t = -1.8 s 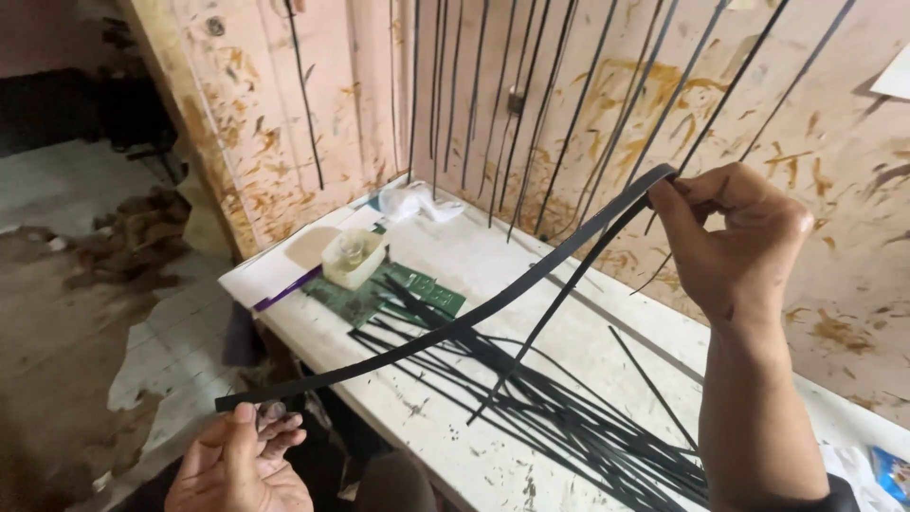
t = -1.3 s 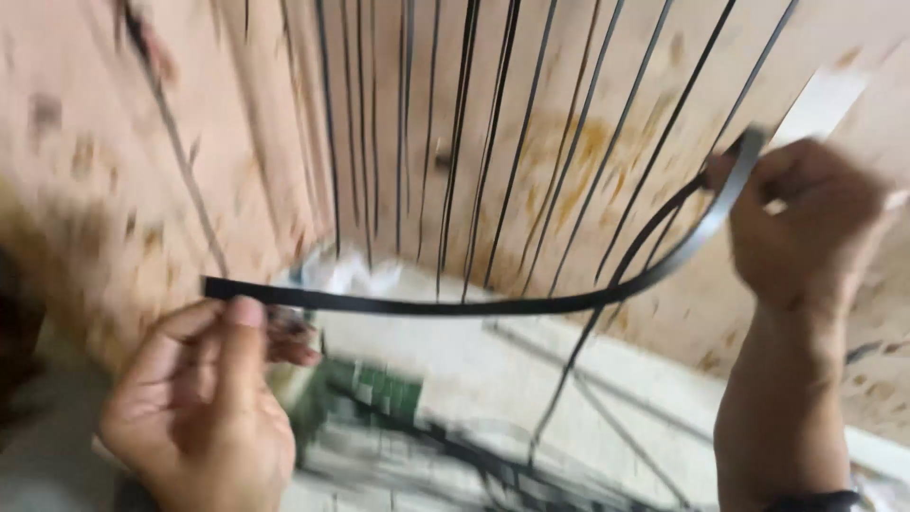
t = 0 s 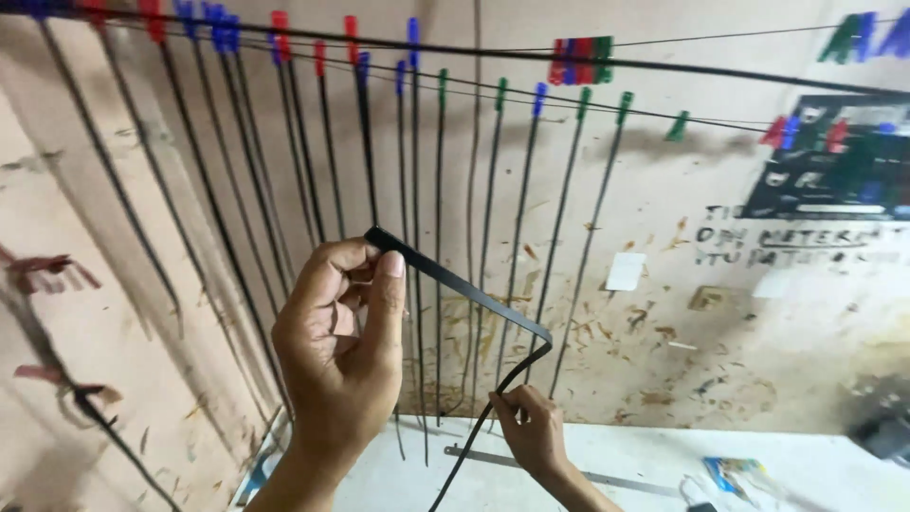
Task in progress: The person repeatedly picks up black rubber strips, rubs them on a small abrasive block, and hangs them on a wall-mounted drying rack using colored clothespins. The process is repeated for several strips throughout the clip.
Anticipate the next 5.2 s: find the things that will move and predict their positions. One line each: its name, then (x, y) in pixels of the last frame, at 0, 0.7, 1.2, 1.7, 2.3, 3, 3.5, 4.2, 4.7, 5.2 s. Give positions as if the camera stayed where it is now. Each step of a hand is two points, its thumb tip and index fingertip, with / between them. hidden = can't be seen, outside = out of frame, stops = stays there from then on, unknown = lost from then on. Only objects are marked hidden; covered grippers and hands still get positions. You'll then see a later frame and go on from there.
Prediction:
long black rubber strip: (533, 356) (622, 391) (726, 360) (690, 346) (629, 331) (602, 316) (617, 317) (537, 298) (402, 305) (291, 301)
green clothespin: hidden (864, 160) (864, 160) (777, 153) (669, 134) (652, 129) (645, 135) (562, 112) (405, 86) (234, 62)
left hand: (391, 267)/(391, 265) (664, 242)/(666, 236) (719, 233)/(716, 229) (688, 229)/(690, 224) (625, 216)/(629, 206) (606, 190)/(608, 179) (607, 182)/(612, 173) (523, 293)/(510, 258) (401, 317)/(394, 281) (297, 328)/(286, 284)
right hand: (494, 399)/(509, 417) (592, 459)/(611, 469) (801, 227)/(853, 199) (791, 148)/(788, 142) (645, 162)/(653, 101) (657, 95)/(645, 91) (651, 104)/(638, 92) (569, 84)/(557, 67) (415, 48)/(410, 51) (227, 6)/(279, 65)

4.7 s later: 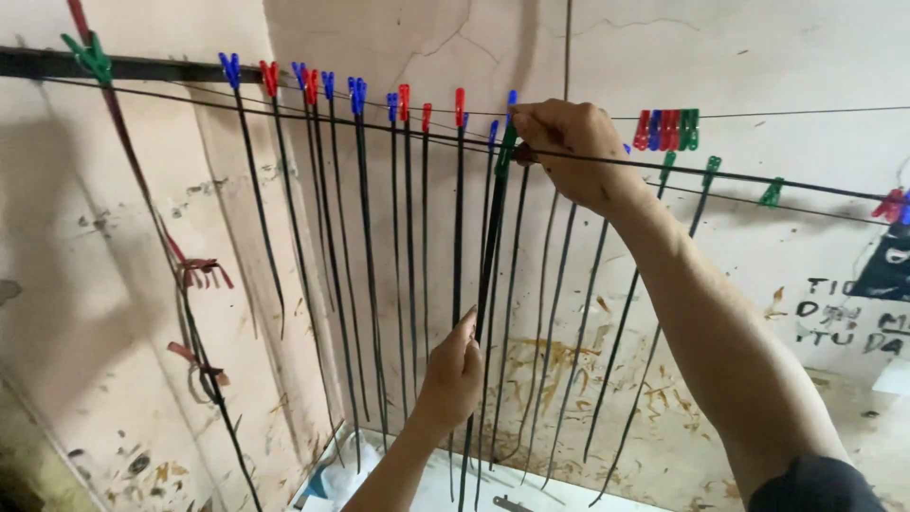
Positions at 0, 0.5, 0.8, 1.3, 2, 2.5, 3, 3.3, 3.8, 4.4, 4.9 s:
long black rubber strip: (481, 327) (390, 311) (354, 302) (312, 312) (239, 293) (234, 272) (234, 265) (229, 260) (240, 295) stops
green clothespin: (506, 148) (384, 127) (332, 120) (280, 109) (194, 77) (181, 65) (182, 63) (172, 66) (172, 66) hidden hidden
left hand: (475, 340)/(472, 308) (387, 337)/(382, 299) (351, 329)/(345, 295) (307, 332)/(307, 299) (233, 307)/(232, 277) (228, 282)/(228, 257) (230, 274)/(224, 253) (238, 274)/(223, 254) (327, 314)/(326, 281) (477, 383)/(480, 372) (538, 479)/(538, 490)
right hand: (518, 119)/(513, 120) (385, 88)/(413, 128) (328, 81)/(333, 101) (268, 67)/(310, 103) (185, 40)/(224, 64) (169, 31)/(206, 50) (167, 27)/(205, 50) (178, 58)/(165, 39) unknown

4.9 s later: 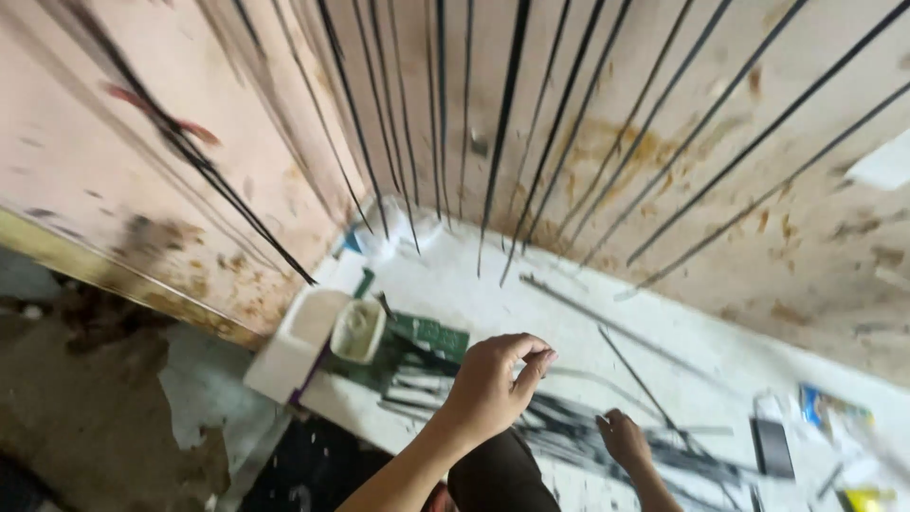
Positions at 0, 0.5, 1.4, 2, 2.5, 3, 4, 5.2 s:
long black rubber strip: hidden hidden (587, 472) outside outside outside outside outside
left hand: (553, 356)/(550, 363) (547, 400)/(539, 412) outside outside outside outside outside outside
right hand: (596, 416)/(604, 421) (560, 463)/(575, 440) (590, 478)/(595, 472) outside outside outside outside outside

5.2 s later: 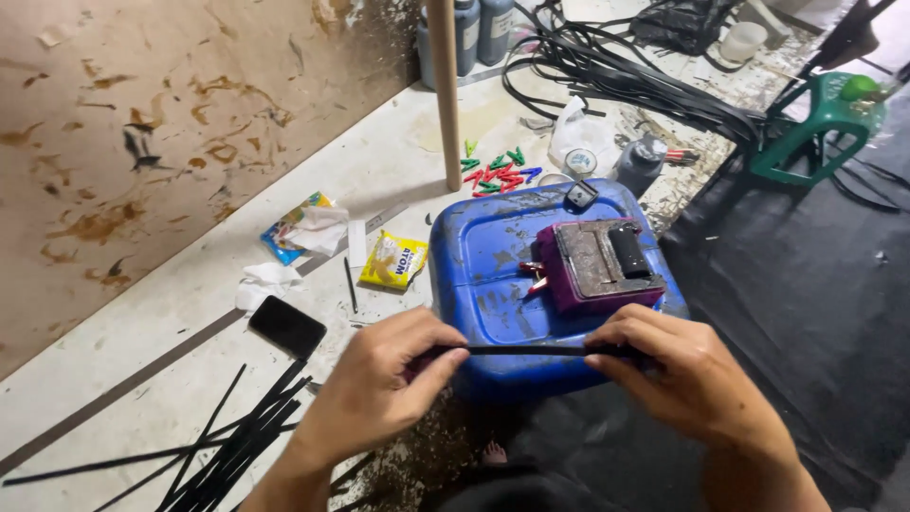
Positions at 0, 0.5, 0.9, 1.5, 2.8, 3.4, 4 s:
long black rubber strip: (540, 350) (628, 272) (618, 250) (610, 246) (648, 244) (640, 245) (633, 248)
left hand: (465, 355)/(465, 353) (552, 283)/(553, 276) (577, 263)/(580, 253) (570, 258)/(575, 248) (615, 252)/(608, 260) (609, 254)/(604, 264) (607, 254)/(605, 264)
right hand: (589, 364)/(592, 347) (675, 281)/(669, 271) (654, 247)/(629, 244) (636, 244)/(627, 241) (685, 248)/(668, 246) (672, 246)/(660, 249) (666, 243)/(648, 249)

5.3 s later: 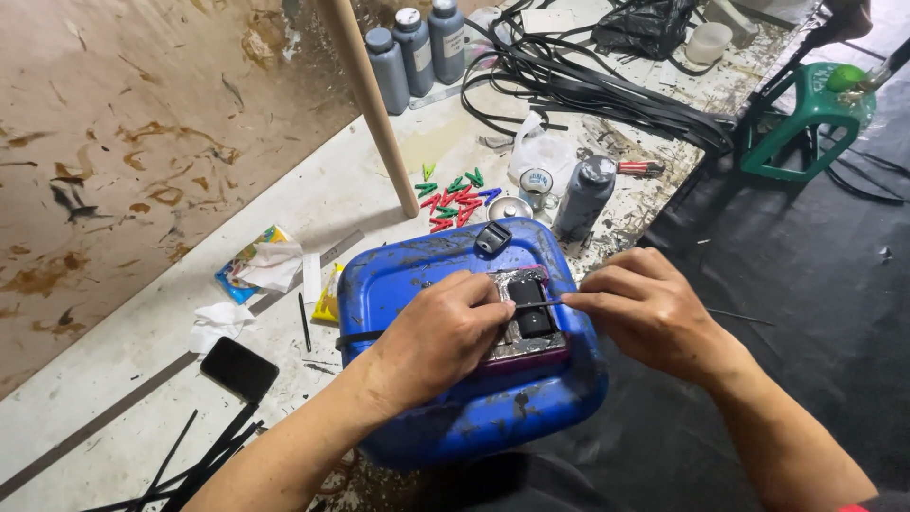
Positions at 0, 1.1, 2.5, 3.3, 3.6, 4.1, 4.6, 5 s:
left hand: (499, 315)/(499, 326) (504, 314)/(502, 324) (499, 317)/(503, 324) (491, 327)/(522, 300) (498, 316)/(512, 313) (499, 312)/(511, 314) (489, 325)/(518, 297) (498, 322)/(518, 296)
right hand: (583, 301)/(569, 305) (587, 301)/(572, 303) (586, 305)/(574, 306) (576, 310)/(552, 303) (563, 302)/(546, 307) (566, 303)/(544, 306) (566, 309)/(539, 302) (561, 311)/(534, 301)

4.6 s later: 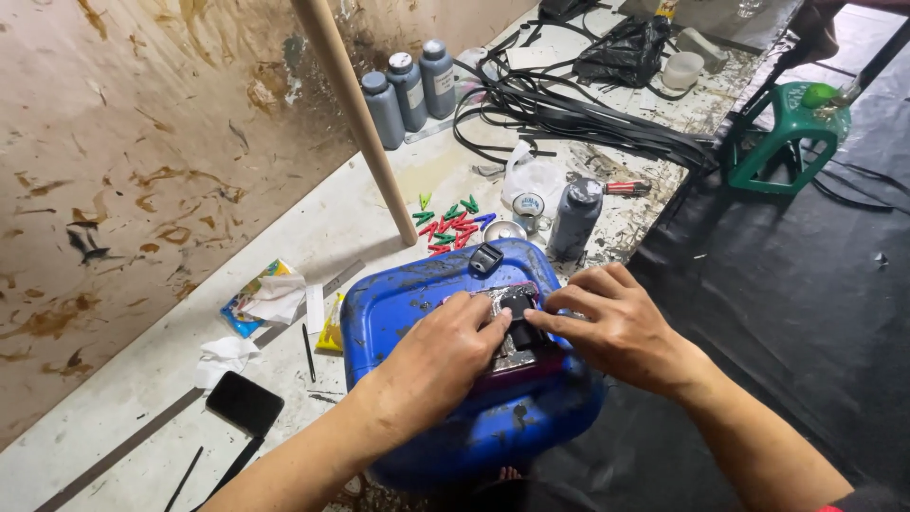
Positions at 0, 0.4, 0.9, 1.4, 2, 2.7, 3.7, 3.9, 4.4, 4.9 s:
long black rubber strip: (519, 317) (517, 315) (520, 315) (523, 318) (533, 315) (565, 317) (547, 412) (519, 474) outside outside
left hand: (482, 341)/(507, 312) (489, 337)/(508, 312) (478, 341)/(508, 310) (482, 342)/(516, 311) (473, 345)/(501, 311) (508, 347)/(536, 308) (512, 419)/(510, 438) (475, 469)/(476, 494) outside outside
right hand: (553, 322)/(527, 316) (548, 323)/(522, 315) (557, 317)/(531, 314) (556, 324)/(529, 316) (585, 309)/(553, 309) (614, 312)/(590, 310) (606, 431)/(584, 418) (574, 499)/(550, 485) outside outside

